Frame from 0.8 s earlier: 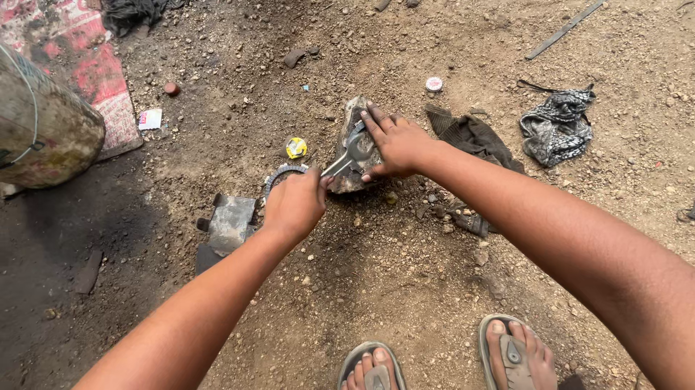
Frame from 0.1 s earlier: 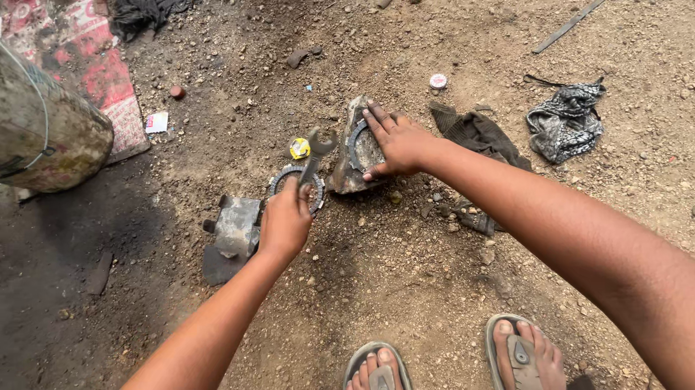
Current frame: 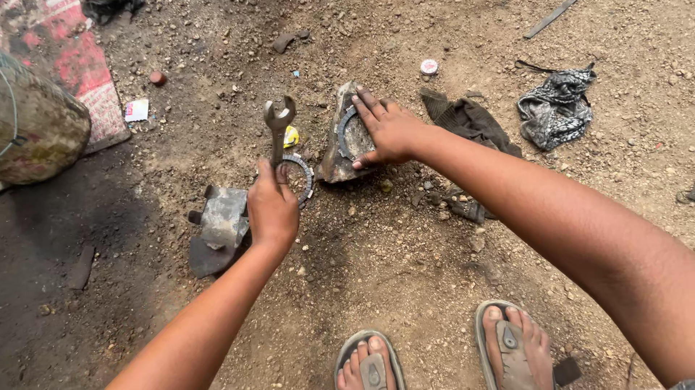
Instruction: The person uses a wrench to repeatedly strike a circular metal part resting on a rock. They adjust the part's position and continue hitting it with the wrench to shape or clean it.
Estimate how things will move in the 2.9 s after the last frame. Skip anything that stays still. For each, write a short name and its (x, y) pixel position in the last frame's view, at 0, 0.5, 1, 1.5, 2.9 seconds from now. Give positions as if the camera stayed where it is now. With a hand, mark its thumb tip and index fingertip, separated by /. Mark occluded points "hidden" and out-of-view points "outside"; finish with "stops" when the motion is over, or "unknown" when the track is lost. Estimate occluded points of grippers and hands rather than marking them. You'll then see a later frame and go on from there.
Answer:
open-ended metal wrench: (277, 147) (337, 183) (301, 156) (330, 185) (299, 145)
toothed metal clutch ring: (362, 134) (365, 146) (366, 146) (361, 144) (363, 150)
left hand: (293, 178)/(290, 182) (327, 186)/(323, 197) (312, 176)/(311, 184) (319, 196)/(314, 203) (299, 161)/(300, 172)

